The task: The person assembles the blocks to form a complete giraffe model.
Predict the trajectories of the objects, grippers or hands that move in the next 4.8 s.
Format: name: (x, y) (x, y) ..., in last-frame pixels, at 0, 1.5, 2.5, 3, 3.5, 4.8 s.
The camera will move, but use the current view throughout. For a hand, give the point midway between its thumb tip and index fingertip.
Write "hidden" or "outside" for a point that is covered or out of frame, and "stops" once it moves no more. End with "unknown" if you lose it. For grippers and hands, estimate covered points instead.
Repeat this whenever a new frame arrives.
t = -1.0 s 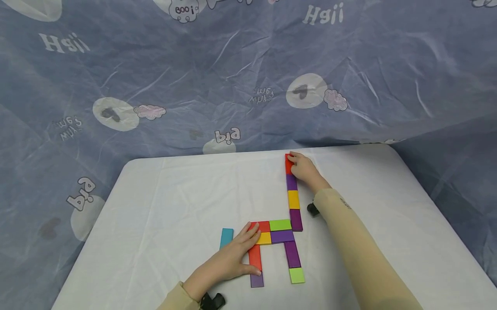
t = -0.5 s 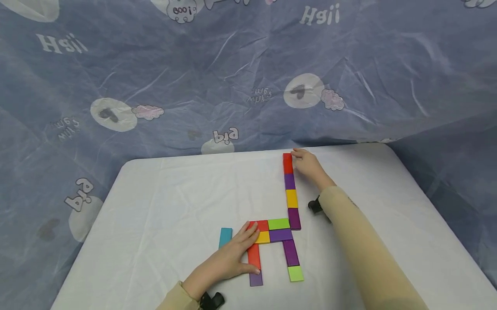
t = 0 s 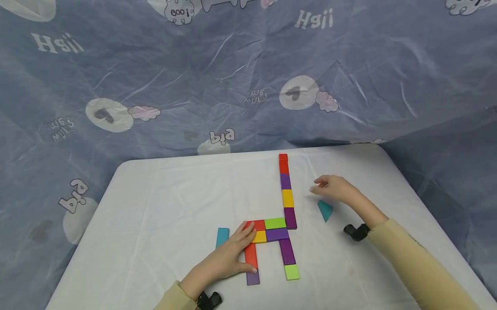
teal triangular block: (325, 209) (308, 167) (295, 159) stops
right hand: (318, 187) (316, 165) (305, 156) stops

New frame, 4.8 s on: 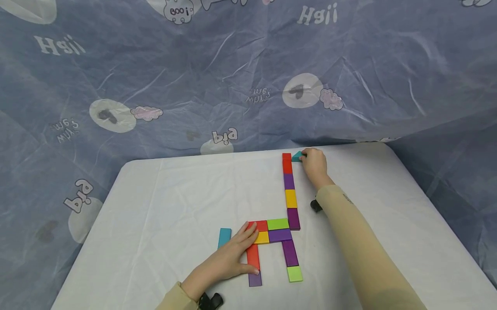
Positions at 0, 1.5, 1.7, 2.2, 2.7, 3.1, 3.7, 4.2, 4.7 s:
right hand: (308, 154) (291, 161) (290, 161) (291, 184) (291, 253) stops

